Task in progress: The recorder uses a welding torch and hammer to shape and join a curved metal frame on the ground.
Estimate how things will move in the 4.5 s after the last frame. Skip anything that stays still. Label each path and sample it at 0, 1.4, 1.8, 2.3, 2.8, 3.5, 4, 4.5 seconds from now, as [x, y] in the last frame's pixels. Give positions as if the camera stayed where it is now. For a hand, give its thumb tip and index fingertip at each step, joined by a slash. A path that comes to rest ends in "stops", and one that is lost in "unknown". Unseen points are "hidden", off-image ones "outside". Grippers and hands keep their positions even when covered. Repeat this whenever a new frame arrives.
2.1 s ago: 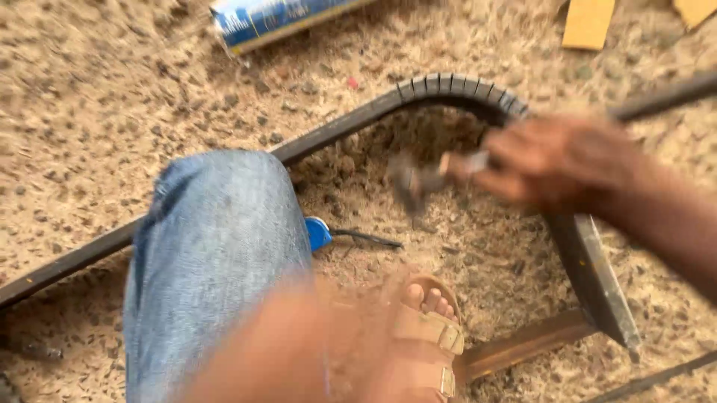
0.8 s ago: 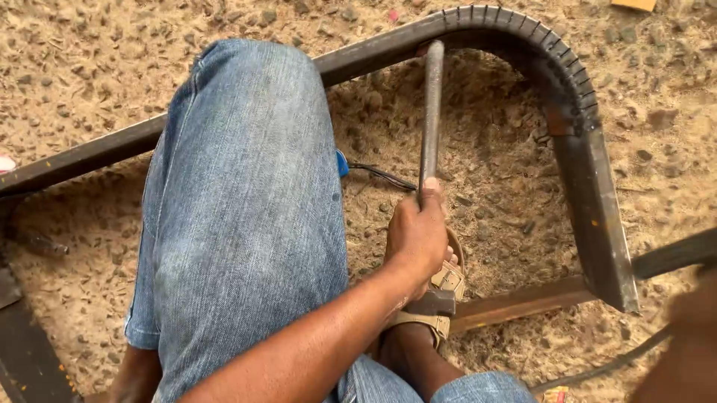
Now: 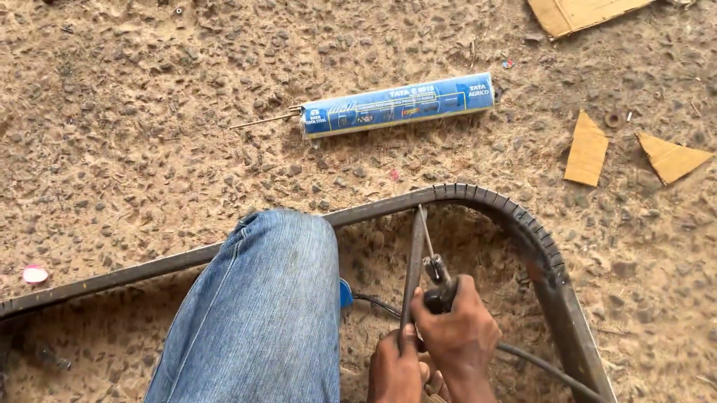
hammer with long steel handle: [409, 308] [405, 316] [403, 316] [402, 315] [405, 314] [422, 344] [421, 307] [411, 347]
black welding electrode holder: [440, 290] [440, 291] [437, 287] [436, 286] [467, 296] outside outside [680, 329]
left hand: [407, 325]/[421, 348] [405, 325]/[419, 350] [402, 324]/[419, 350] [402, 325]/[415, 353] [404, 325]/[418, 354] [428, 351]/[435, 373] [414, 328]/[406, 323] outside/[421, 383]
right hand: [422, 293]/[448, 298] [416, 290]/[444, 294] [414, 288]/[443, 294] [412, 288]/[443, 289] [436, 288]/[466, 288] outside outside [584, 366]/[645, 332]

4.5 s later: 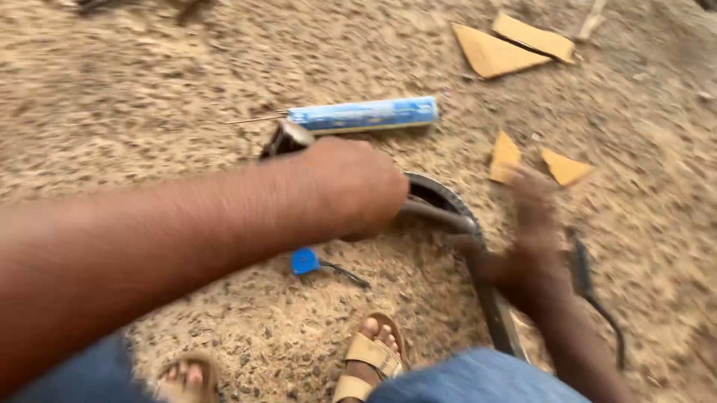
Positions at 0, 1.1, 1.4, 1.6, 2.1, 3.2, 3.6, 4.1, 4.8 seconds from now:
hammer with long steel handle: [370, 188] [532, 193] [561, 190] [549, 203] [401, 273] stops
black welding electrode holder: [580, 266] [580, 266] [580, 266] [580, 266] [580, 266] [440, 233] [420, 215] [418, 212] [426, 193]
left hand: [384, 228]/[375, 218] [263, 187]/[255, 189] [267, 180]/[256, 187] [266, 180]/[256, 186] [323, 242]/[314, 238] [406, 236]/[413, 243] [410, 248]/[411, 245] [406, 250]/[409, 246] [398, 231]/[404, 254]
right hand: [499, 240]/[538, 205] [463, 188]/[480, 180] [484, 175]/[505, 174] [462, 195]/[470, 179] [464, 237]/[465, 236] [414, 230]/[434, 231] [408, 211]/[418, 218] [405, 212]/[413, 218] [409, 200]/[417, 212]

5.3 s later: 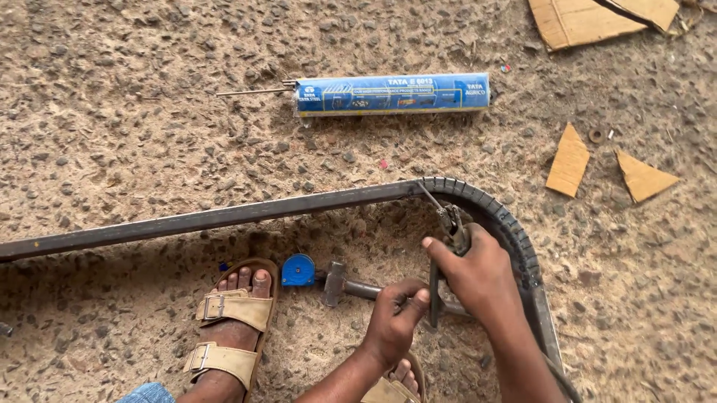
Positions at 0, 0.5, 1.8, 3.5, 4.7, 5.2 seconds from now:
black welding electrode holder: [455, 241] [460, 259] [461, 267] [463, 290] [425, 274] [425, 272]
left hand: [428, 293]/[433, 314] [420, 285]/[432, 279] [369, 217]/[383, 235] [225, 259]/[204, 236] [225, 250]/[205, 230] [227, 249]/[209, 225]
right hand: [431, 249]/[461, 249] [436, 272]/[479, 229] [428, 275]/[470, 244] [442, 301]/[472, 295] [405, 282]/[436, 282] [406, 284]/[436, 281]

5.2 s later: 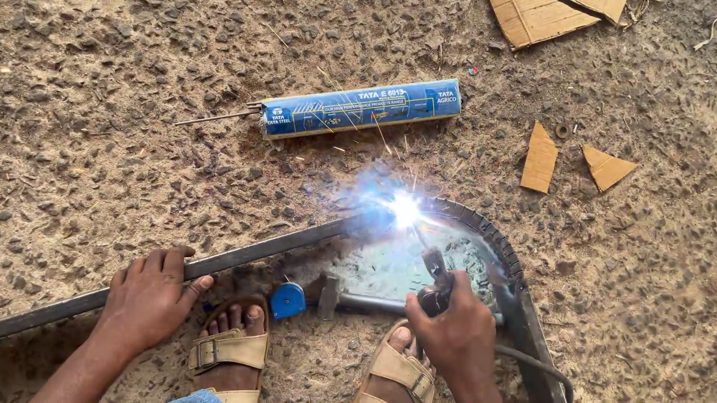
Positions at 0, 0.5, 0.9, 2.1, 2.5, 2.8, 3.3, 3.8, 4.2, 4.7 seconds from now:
black welding electrode holder: [437, 291] [436, 290] [435, 291] outside outside [418, 316] [420, 278] [411, 263] [408, 261] [418, 264]
right hand: [410, 296]/[439, 288] [407, 299]/[437, 292] [405, 300]/[437, 288] outside outside [421, 305]/[413, 305] [412, 262]/[414, 273] [405, 250]/[410, 260] [402, 248]/[405, 253] [413, 250]/[414, 260]

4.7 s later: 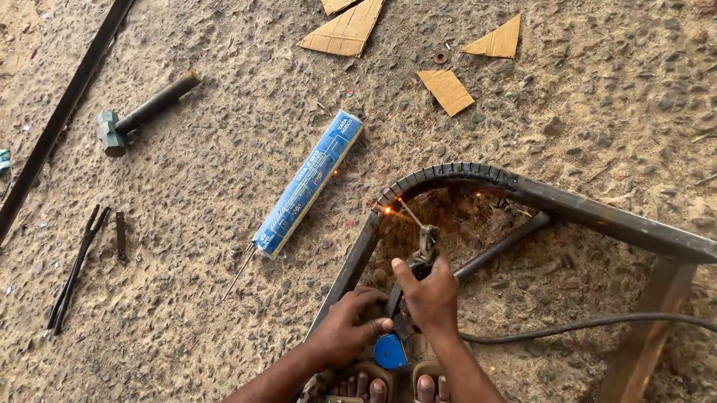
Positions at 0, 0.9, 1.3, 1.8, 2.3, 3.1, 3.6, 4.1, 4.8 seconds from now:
black welding electrode holder: [417, 269] [415, 265] [420, 260] [417, 260] [417, 261] [419, 258] [422, 256] stops
left hand: [393, 326]/[385, 301] [389, 326]/[382, 302] [391, 318]/[386, 297] [390, 316]/[387, 296] [391, 317]/[386, 297] [391, 311]/[386, 295] [392, 312]/[387, 293] [392, 308]/[393, 295] [388, 307]/[386, 295]
right hand: [398, 264]/[415, 267] [392, 262]/[405, 257] [399, 257]/[415, 259] [394, 256]/[412, 253] [395, 256]/[411, 252] [397, 252]/[416, 247] [399, 251]/[414, 253] [401, 249]/[419, 256] [400, 248]/[417, 249]

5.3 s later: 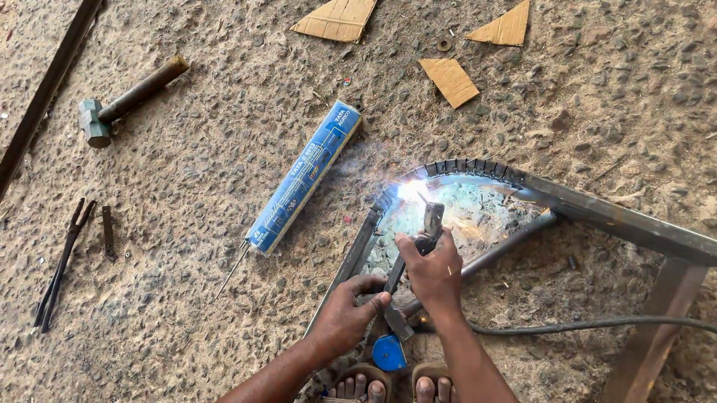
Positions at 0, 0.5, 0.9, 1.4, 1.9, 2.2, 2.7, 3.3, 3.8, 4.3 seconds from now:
black welding electrode holder: [423, 242] [422, 243] [424, 242] [464, 292] [550, 254] [490, 244] [478, 237] [484, 233] [481, 236] [492, 237]
left hand: [389, 297]/[386, 287] [392, 302]/[388, 291] [392, 301]/[388, 290] [432, 333]/[433, 313] outside [461, 296]/[462, 282] [508, 328]/[474, 266] [499, 319]/[479, 258] stops
right hand: [401, 238]/[416, 241] [399, 240]/[417, 249] [400, 239]/[417, 240] [445, 299]/[463, 267] [545, 293]/[573, 238] [455, 268]/[483, 241] [477, 256]/[481, 216] [487, 261]/[488, 210] [486, 268]/[484, 213] [496, 264]/[495, 212]

